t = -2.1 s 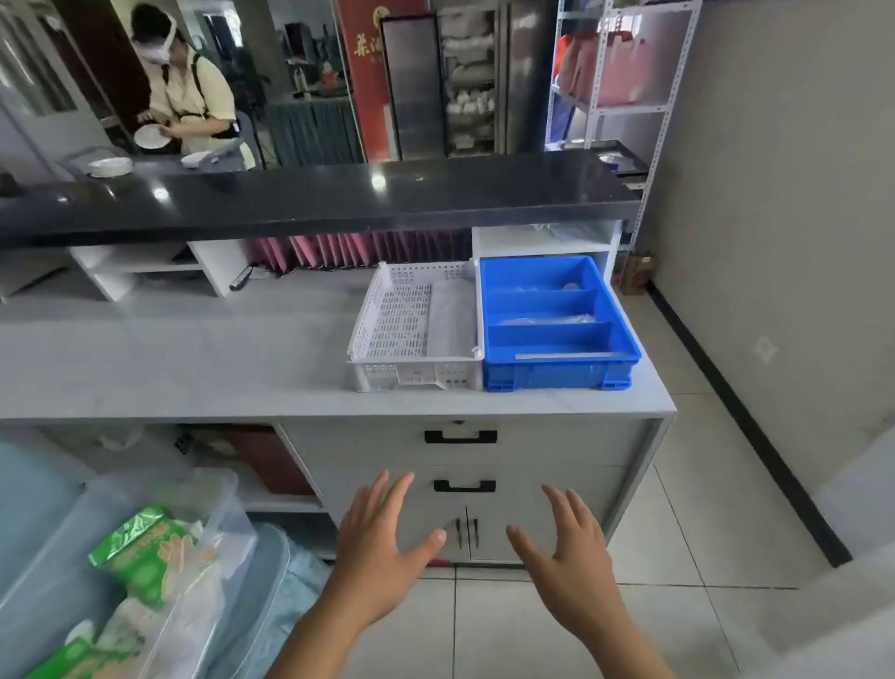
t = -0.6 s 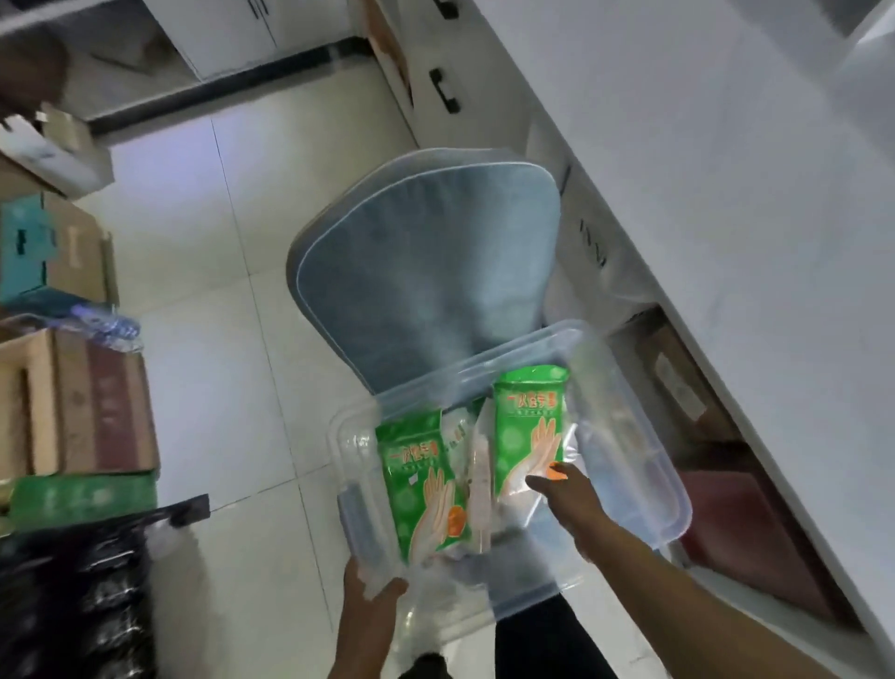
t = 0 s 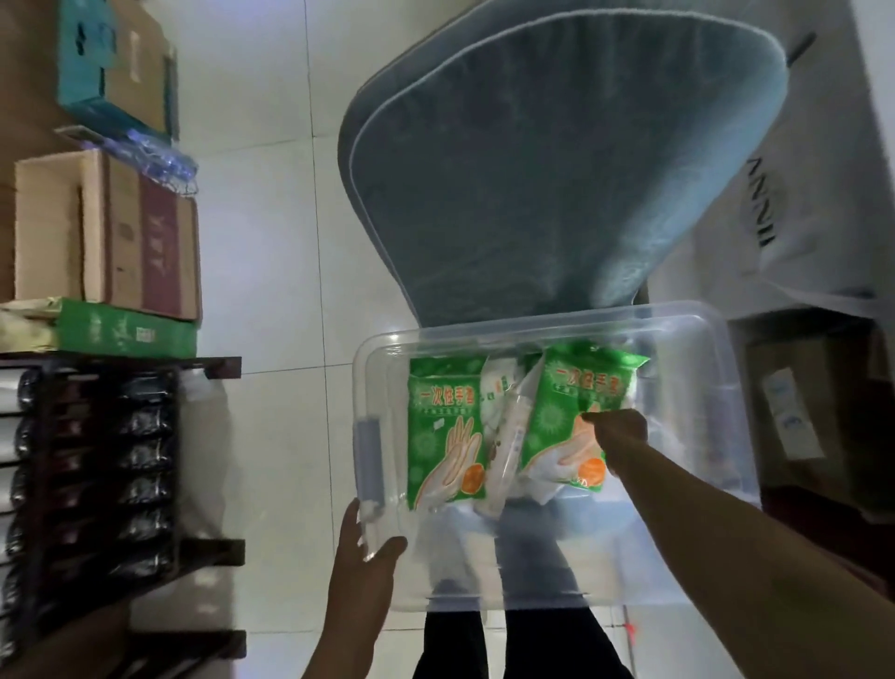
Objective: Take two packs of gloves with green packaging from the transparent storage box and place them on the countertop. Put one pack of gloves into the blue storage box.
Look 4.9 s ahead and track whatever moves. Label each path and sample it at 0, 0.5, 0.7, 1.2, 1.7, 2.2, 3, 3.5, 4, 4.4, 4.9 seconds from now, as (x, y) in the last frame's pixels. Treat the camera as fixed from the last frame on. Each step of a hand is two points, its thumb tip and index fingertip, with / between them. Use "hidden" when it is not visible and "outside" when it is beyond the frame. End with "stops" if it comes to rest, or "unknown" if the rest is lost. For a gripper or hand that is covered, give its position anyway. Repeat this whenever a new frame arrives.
green glove pack with starburst print: (576, 419) (582, 434) (536, 510) outside outside (257, 604) (262, 624) outside outside hidden hidden
green glove pack with small white sticker: (447, 430) (447, 430) (447, 430) (447, 430) (447, 430) (447, 430) (452, 440) (525, 497) outside outside outside
left hand: (399, 541)/(364, 495) (397, 580)/(405, 542) (410, 624)/(393, 562) outside outside (245, 635)/(210, 608) (251, 660)/(206, 638) outside/(142, 665) outside outside outside
right hand: (575, 416)/(602, 425) (598, 441)/(607, 420) (556, 536)/(569, 497) outside (461, 649)/(474, 629) (427, 422)/(468, 421) (469, 437)/(471, 424) (545, 516)/(545, 491) outside unknown

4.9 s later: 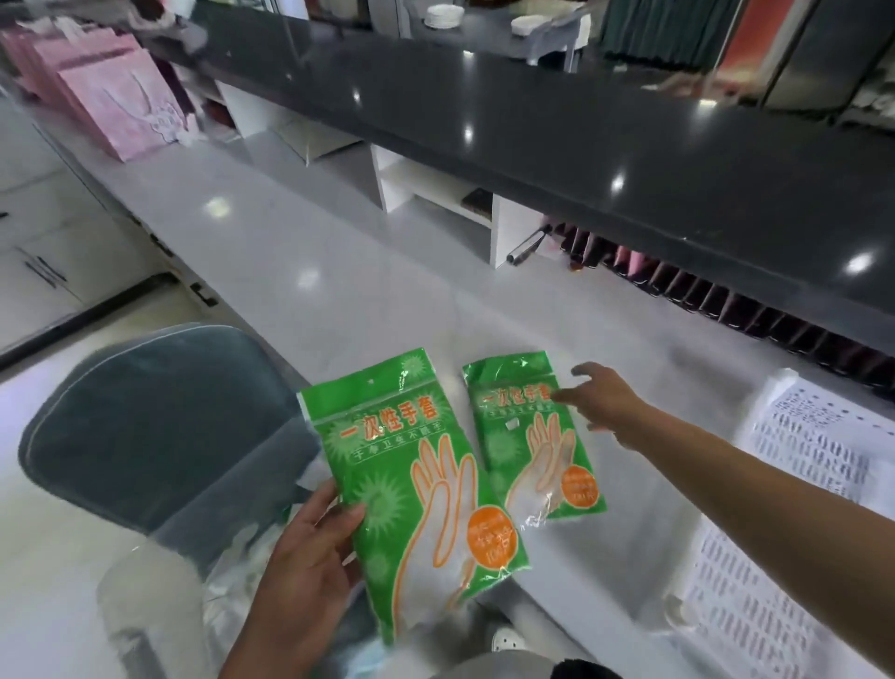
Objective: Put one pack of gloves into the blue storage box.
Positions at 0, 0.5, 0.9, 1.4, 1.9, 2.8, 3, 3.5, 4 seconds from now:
green glove pack with starburst print: (418, 490) (553, 447) (546, 429) (518, 416) (518, 416) (554, 451) (642, 487) outside outside
green glove pack with small white sticker: (533, 438) hidden hidden hidden (486, 371) hidden hidden hidden hidden
left hand: (365, 518)/(374, 475) (496, 464)/(485, 434) (498, 446)/(493, 414) (502, 410)/(499, 368) (510, 421)/(510, 382) (517, 449)/(537, 409) (589, 475)/(614, 426) outside outside
right hand: (552, 396)/(566, 381) (582, 451)/(577, 419) (556, 444)/(571, 397) (508, 444)/(528, 390) (494, 463)/(520, 412) (598, 487)/(591, 481) (686, 553)/(686, 517) outside outside

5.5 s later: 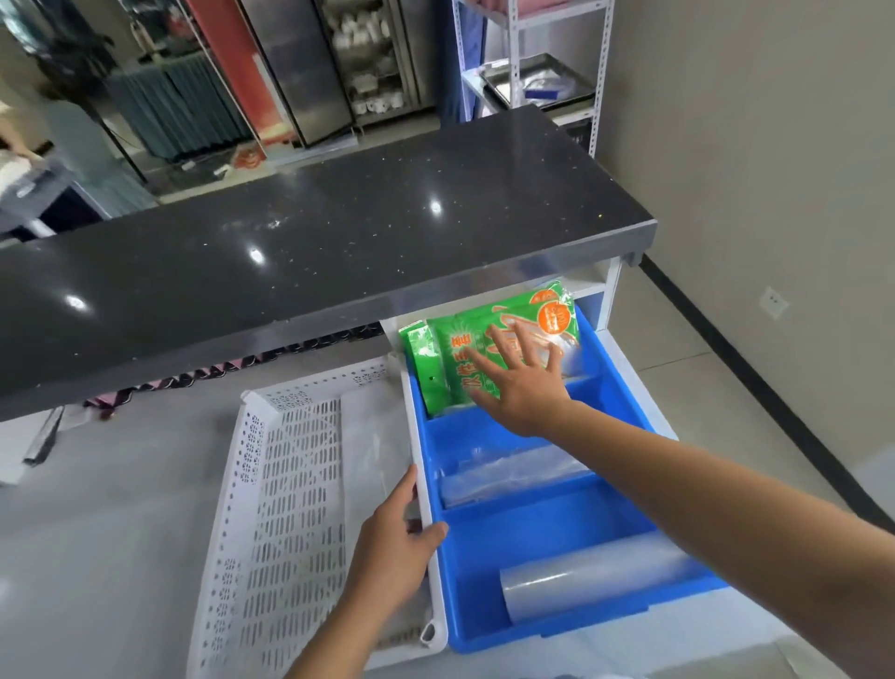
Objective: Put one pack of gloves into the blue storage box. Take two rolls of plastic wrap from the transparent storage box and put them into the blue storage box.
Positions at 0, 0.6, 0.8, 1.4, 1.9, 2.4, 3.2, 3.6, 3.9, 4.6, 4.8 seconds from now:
left hand: (442, 525)/(417, 459) (430, 528)/(413, 464) (329, 604)/(304, 527) outside outside outside outside outside outside outside outside
right hand: (468, 385)/(466, 343) (439, 426)/(444, 380) (323, 563)/(331, 498) outside outside outside outside outside outside outside outside

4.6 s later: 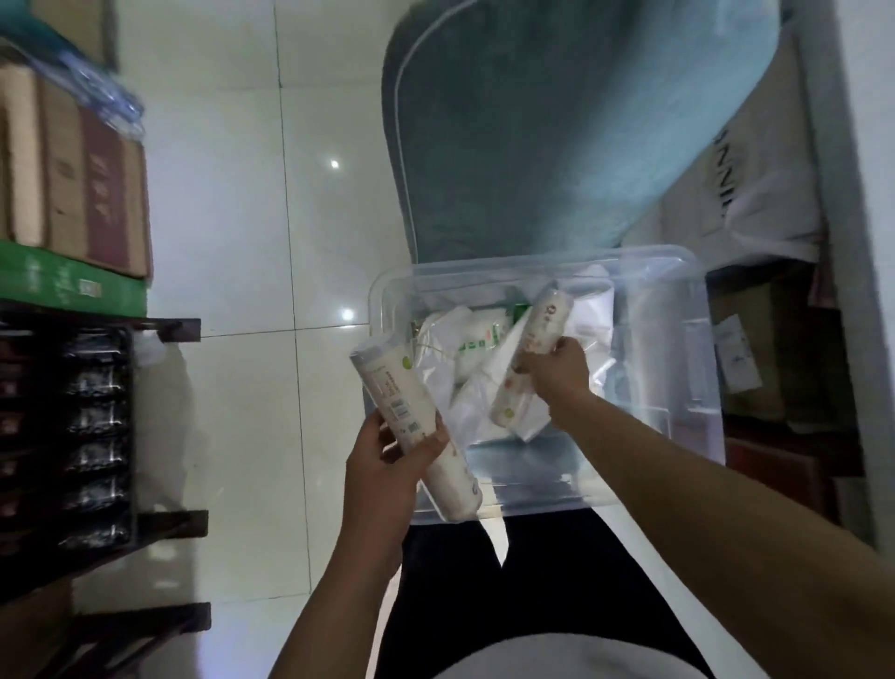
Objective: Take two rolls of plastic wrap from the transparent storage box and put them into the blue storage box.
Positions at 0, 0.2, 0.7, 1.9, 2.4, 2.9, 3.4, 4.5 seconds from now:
roll of plastic wrap: (417, 431) (434, 428) (812, 555) outside outside outside outside outside
roll of plastic wrap: (531, 358) (588, 393) outside hidden outside outside outside outside
left hand: (443, 442)/(415, 407) (460, 445)/(434, 400) (892, 659)/(858, 528) unknown
right hand: (519, 361)/(540, 344) (581, 404)/(606, 363) outside unknown

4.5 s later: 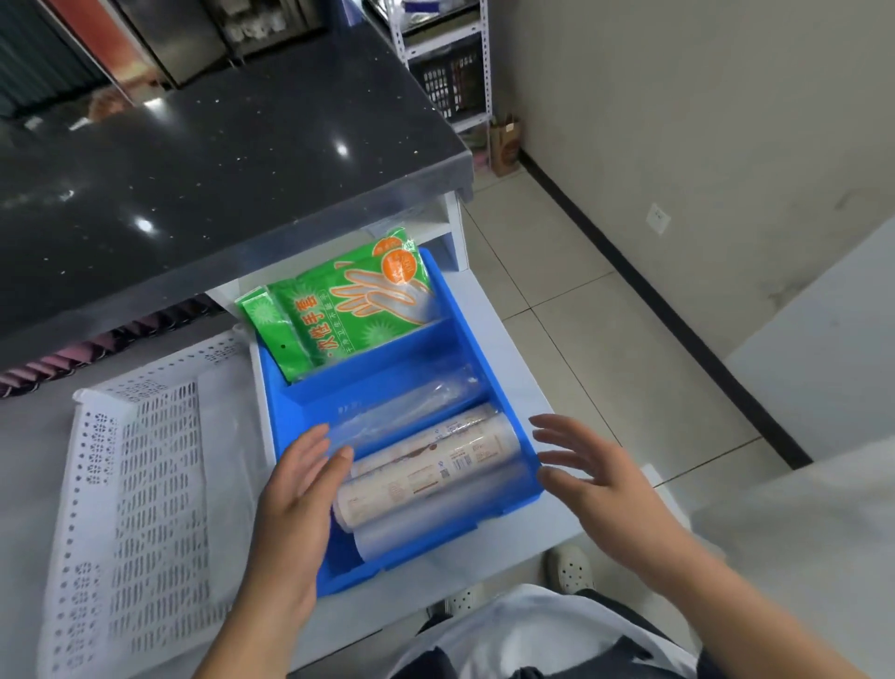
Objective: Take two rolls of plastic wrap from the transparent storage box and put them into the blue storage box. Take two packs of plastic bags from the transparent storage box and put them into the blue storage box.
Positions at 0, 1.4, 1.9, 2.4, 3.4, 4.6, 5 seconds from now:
left hand: (344, 454)/(337, 427) outside outside outside outside outside outside
right hand: (543, 470)/(526, 422) outside outside outside outside outside outside

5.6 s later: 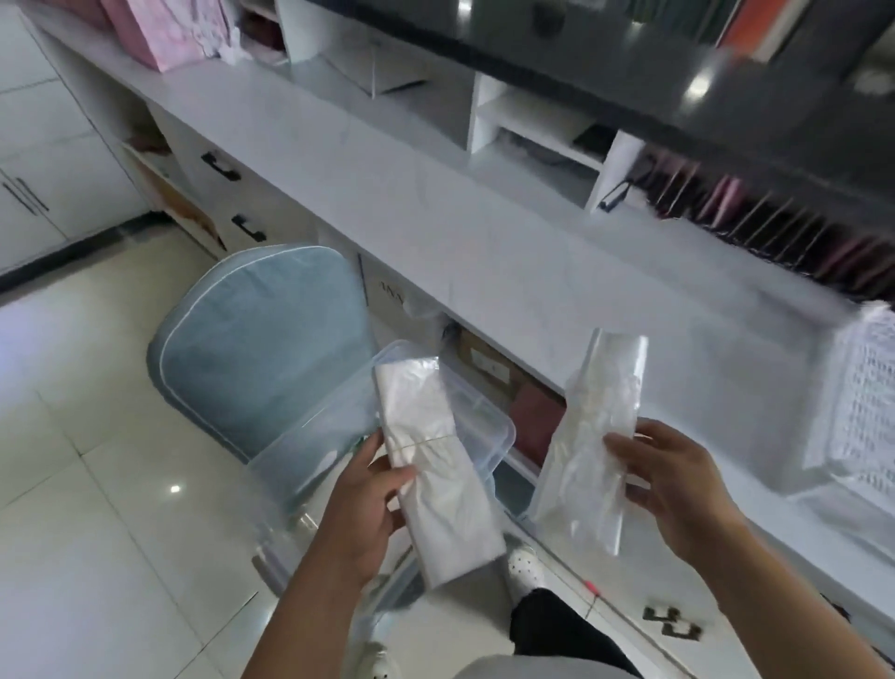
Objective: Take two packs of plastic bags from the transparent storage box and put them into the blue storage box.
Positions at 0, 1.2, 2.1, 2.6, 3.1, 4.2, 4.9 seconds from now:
rubber-banded bundle of white plastic bags: (436, 466) (641, 360) (673, 353) outside outside outside outside
folded pack of clear plastic bags: (594, 441) (709, 363) (701, 357) outside outside outside outside
left hand: (417, 474)/(410, 426) (621, 350)/(615, 344) (704, 344)/(702, 342) outside outside outside outside
right hand: (605, 440)/(603, 427) (720, 368)/(716, 358) (711, 370)/(723, 348) outside outside outside outside

